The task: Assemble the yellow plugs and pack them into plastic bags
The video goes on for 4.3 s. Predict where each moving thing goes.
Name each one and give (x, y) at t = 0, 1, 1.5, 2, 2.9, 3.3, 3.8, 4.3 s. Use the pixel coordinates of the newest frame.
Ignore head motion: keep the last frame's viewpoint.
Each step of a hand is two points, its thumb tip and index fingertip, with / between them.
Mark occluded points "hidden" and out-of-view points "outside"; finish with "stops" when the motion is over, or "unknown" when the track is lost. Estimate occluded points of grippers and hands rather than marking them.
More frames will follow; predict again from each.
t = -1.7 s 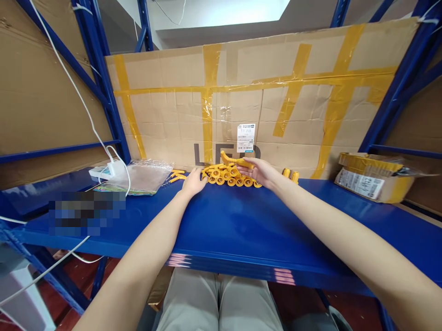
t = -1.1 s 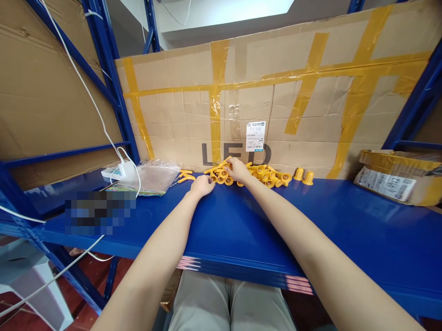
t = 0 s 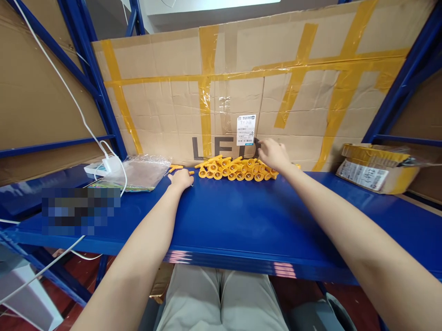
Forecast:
yellow T-handle with metal spiral: (186, 174) (190, 176) (194, 181) (208, 181) (218, 182) (221, 183) stops
yellow plastic sleeve: (287, 167) (287, 167) (287, 167) (294, 171) (248, 182) stops
left hand: (189, 178)/(191, 177) (191, 181)/(194, 174) (190, 182)/(191, 176) (202, 186)/(204, 182) (211, 187)/(212, 184) (214, 187)/(214, 184) stops
right hand: (260, 149)/(257, 144) (287, 176)/(287, 174) (290, 177)/(288, 175) (289, 178)/(288, 177) (252, 187)/(246, 182) (247, 188)/(241, 182) stops

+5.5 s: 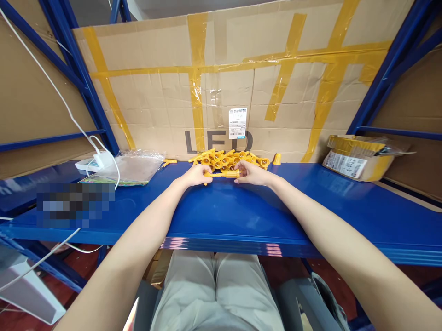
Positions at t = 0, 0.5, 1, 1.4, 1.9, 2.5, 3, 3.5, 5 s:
left hand: (211, 181)/(211, 178) (212, 180)/(211, 177) (212, 180)/(211, 177) (211, 180)/(212, 177) (211, 180)/(212, 177) (217, 180)/(211, 177) (218, 179)/(212, 176) (219, 179)/(213, 175) (174, 171)/(165, 170)
right hand: (234, 182)/(233, 170) (232, 166)/(237, 181) (232, 175)/(238, 175) (232, 163)/(239, 181) (231, 176)/(235, 175) (231, 173)/(236, 178) (232, 168)/(235, 180) (234, 165)/(238, 181) (234, 169)/(233, 176)

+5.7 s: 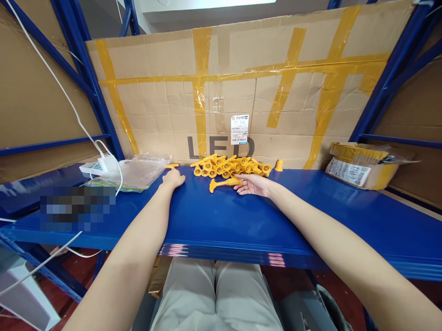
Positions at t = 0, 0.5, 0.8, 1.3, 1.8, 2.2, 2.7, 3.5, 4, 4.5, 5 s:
yellow T-handle with metal spiral: (216, 185) (216, 185) (216, 185) (217, 179) (212, 142) (203, 157) hidden hidden hidden hidden hidden
yellow plastic sleeve: (234, 182) (234, 182) (233, 182) (235, 174) (225, 147) hidden hidden hidden hidden hidden hidden
yellow T-handle with metal spiral: (172, 166) (190, 172) (189, 169) (194, 178) (199, 178) (199, 179) (200, 180) (200, 178) (201, 179) (201, 180) (205, 181)
left hand: (183, 177)/(182, 177) (194, 175)/(192, 182) (186, 177)/(193, 172) (195, 181)/(197, 179) (203, 183)/(202, 180) (203, 184)/(202, 180) (203, 183)/(202, 180) (203, 183)/(203, 180) (203, 184)/(203, 180) (203, 183)/(203, 181) (210, 185)/(207, 181)
right hand: (234, 176)/(233, 182) (234, 176)/(233, 183) (233, 176)/(233, 184) (234, 167)/(233, 171) (222, 151)/(219, 142) (214, 163)/(206, 159) (245, 139)/(243, 132) (271, 168)/(274, 165) (271, 170)/(273, 168) (274, 174)/(273, 172) (275, 176)/(272, 172)

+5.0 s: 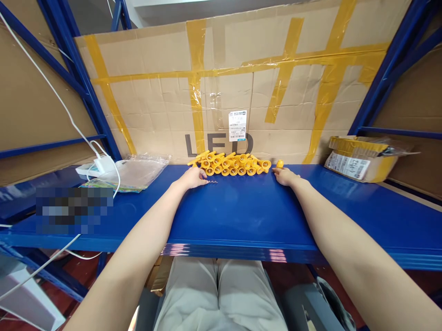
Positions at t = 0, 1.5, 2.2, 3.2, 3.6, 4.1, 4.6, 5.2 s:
yellow T-handle with metal spiral: (204, 179) (208, 182) (210, 182) (215, 181) stops
yellow plastic sleeve: (280, 165) (237, 179) (236, 178) (233, 178) stops
right hand: (274, 172)/(272, 168) (241, 183)/(235, 177) (240, 182)/(234, 177) (233, 184)/(228, 177) (230, 179)/(229, 180) (233, 170)/(238, 184) (233, 180)/(236, 178) (232, 169)/(236, 183)

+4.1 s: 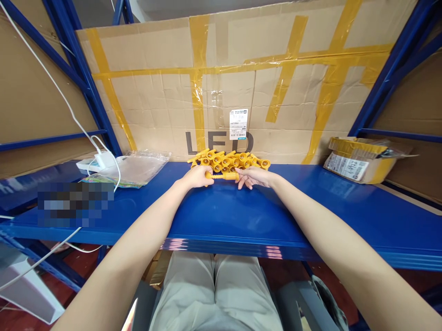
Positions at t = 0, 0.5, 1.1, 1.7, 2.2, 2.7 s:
right hand: (232, 168)/(237, 182) (232, 178)/(235, 176) (232, 167)/(235, 182) (231, 175)/(234, 175) (232, 175)/(234, 176) (233, 169)/(235, 168)

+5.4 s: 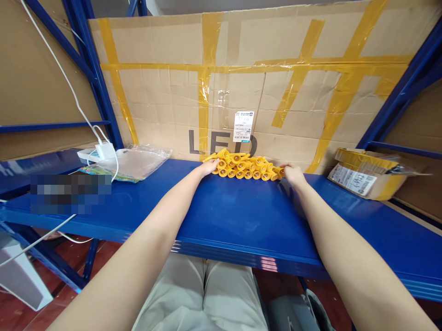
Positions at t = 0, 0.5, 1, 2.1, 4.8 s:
pile of assembled yellow plugs: (245, 167) (262, 169) stops
assembled yellow corkscrew-like plug: hidden hidden hidden (219, 149) (234, 163)
right hand: (284, 172)/(277, 168) (304, 171)/(301, 169) (304, 169)/(301, 168) (299, 169)/(300, 166) (299, 166)/(305, 161)

